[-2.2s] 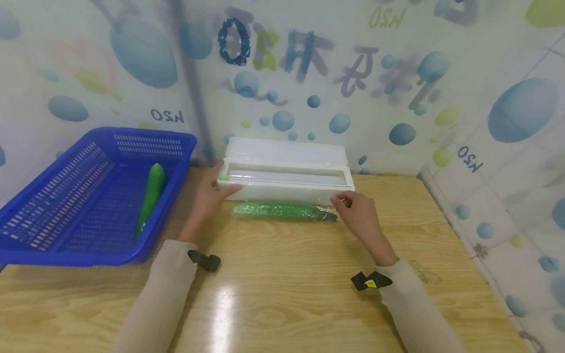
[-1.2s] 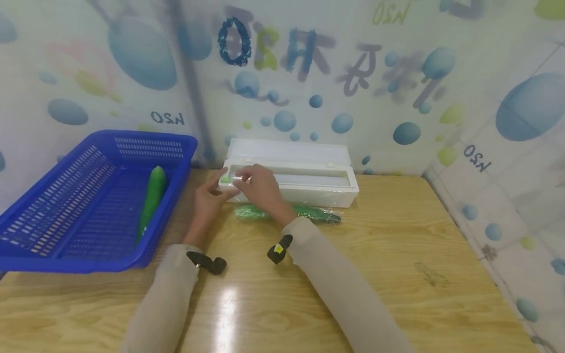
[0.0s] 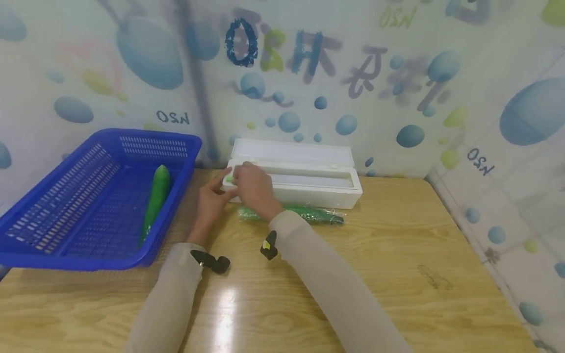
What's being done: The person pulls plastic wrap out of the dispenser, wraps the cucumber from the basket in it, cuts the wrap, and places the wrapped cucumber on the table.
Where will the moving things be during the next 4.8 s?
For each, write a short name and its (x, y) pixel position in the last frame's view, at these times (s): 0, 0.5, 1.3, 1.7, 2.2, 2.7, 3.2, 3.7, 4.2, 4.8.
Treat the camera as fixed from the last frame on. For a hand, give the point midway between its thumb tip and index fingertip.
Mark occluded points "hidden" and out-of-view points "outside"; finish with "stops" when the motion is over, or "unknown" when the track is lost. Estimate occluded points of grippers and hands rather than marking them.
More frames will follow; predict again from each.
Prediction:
small green slide cutter: (230, 179) (235, 179) (237, 180) (239, 179) (242, 180) (244, 180) (245, 180) (247, 180) (250, 180) (255, 180)
right hand: (229, 180) (234, 180) (239, 181) (241, 182) (243, 182) (244, 181) (245, 182) (248, 183) (250, 184) (255, 183)

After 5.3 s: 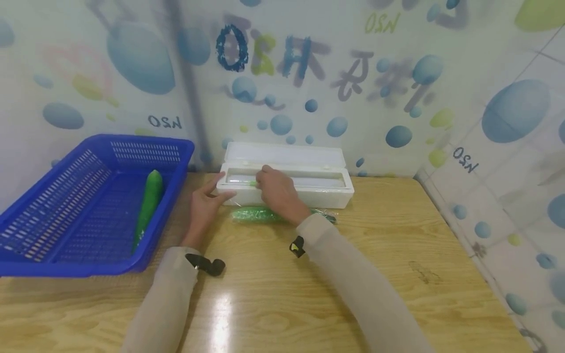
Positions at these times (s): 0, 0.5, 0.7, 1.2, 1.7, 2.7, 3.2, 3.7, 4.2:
small green slide cutter: (253, 183) (264, 184) (265, 185) (267, 184) (275, 184) (281, 185) (283, 185) (289, 185) (303, 186)
right hand: (255, 185) (264, 185) (266, 186) (268, 185) (274, 184) (280, 185) (283, 186) (289, 187) (302, 187)

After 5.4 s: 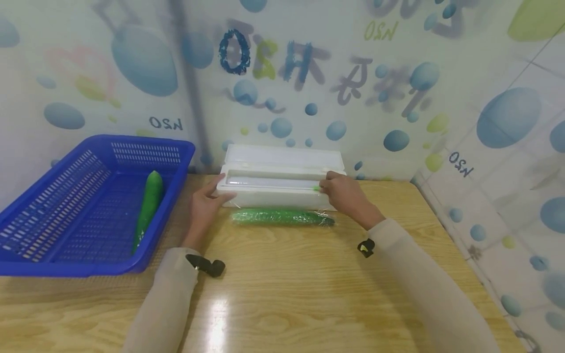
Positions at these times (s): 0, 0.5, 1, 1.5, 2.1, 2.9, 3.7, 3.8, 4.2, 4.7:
small green slide cutter: (317, 189) (319, 189) (324, 189) (339, 189) (342, 190) (347, 190) stops
left hand: (224, 183) (224, 183) (223, 183) (223, 183) (224, 183) (223, 183) (220, 182) (220, 183) (219, 183) (212, 188)
right hand: (316, 191) (319, 192) (324, 190) (337, 190) (340, 190) (346, 188) (328, 222) (326, 223) (326, 227) (327, 236)

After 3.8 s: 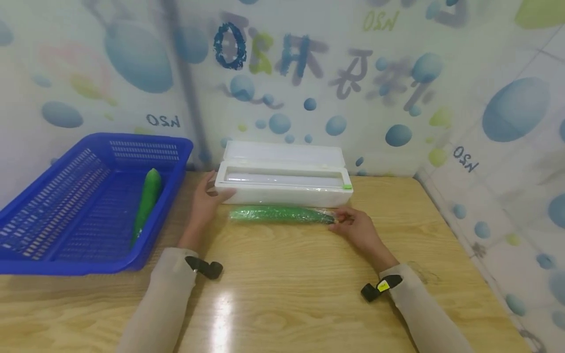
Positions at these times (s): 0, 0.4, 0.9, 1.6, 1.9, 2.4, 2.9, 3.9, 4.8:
green cucumber in plastic wrap: (282, 214) (283, 213) (281, 222) (281, 235) (281, 234) (280, 238) stops
left hand: (218, 180) (217, 181) (210, 186) (227, 230) (226, 231) stops
right hand: (326, 220) (325, 224) (326, 234) (330, 245) (329, 244) (330, 242) (330, 240) (327, 240) (322, 236)

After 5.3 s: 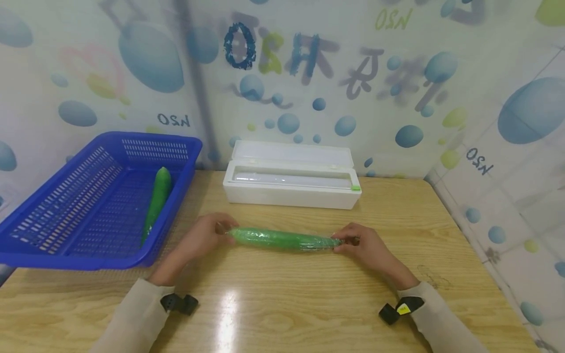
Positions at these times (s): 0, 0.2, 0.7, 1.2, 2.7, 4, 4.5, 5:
green cucumber in plastic wrap: (286, 240) (285, 240) (284, 237) (287, 234) (287, 232) (287, 234) (281, 231) (279, 223)
left hand: (231, 232) (231, 232) (232, 234) (233, 231) (237, 227) (230, 225) (226, 219) (225, 214)
right hand: (329, 244) (329, 244) (330, 240) (328, 244) (328, 240) (324, 237) (329, 239) (322, 228)

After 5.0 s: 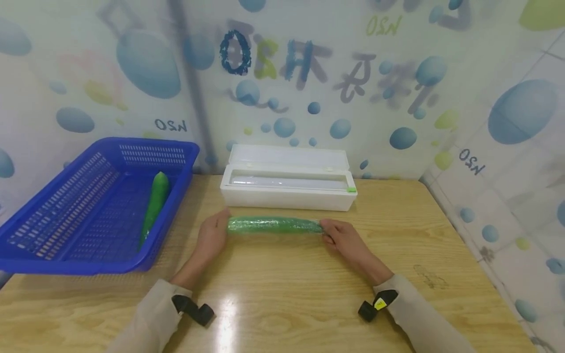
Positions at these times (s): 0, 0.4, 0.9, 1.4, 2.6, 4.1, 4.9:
green cucumber in plastic wrap: (276, 226) (280, 220) (279, 223) (281, 228) (278, 226) (286, 220) (305, 219)
left hand: (222, 217) (225, 217) (225, 215) (228, 207) (217, 215) unknown
right hand: (318, 229) (316, 217) (317, 222) (324, 234) (317, 224) (326, 223) (350, 211)

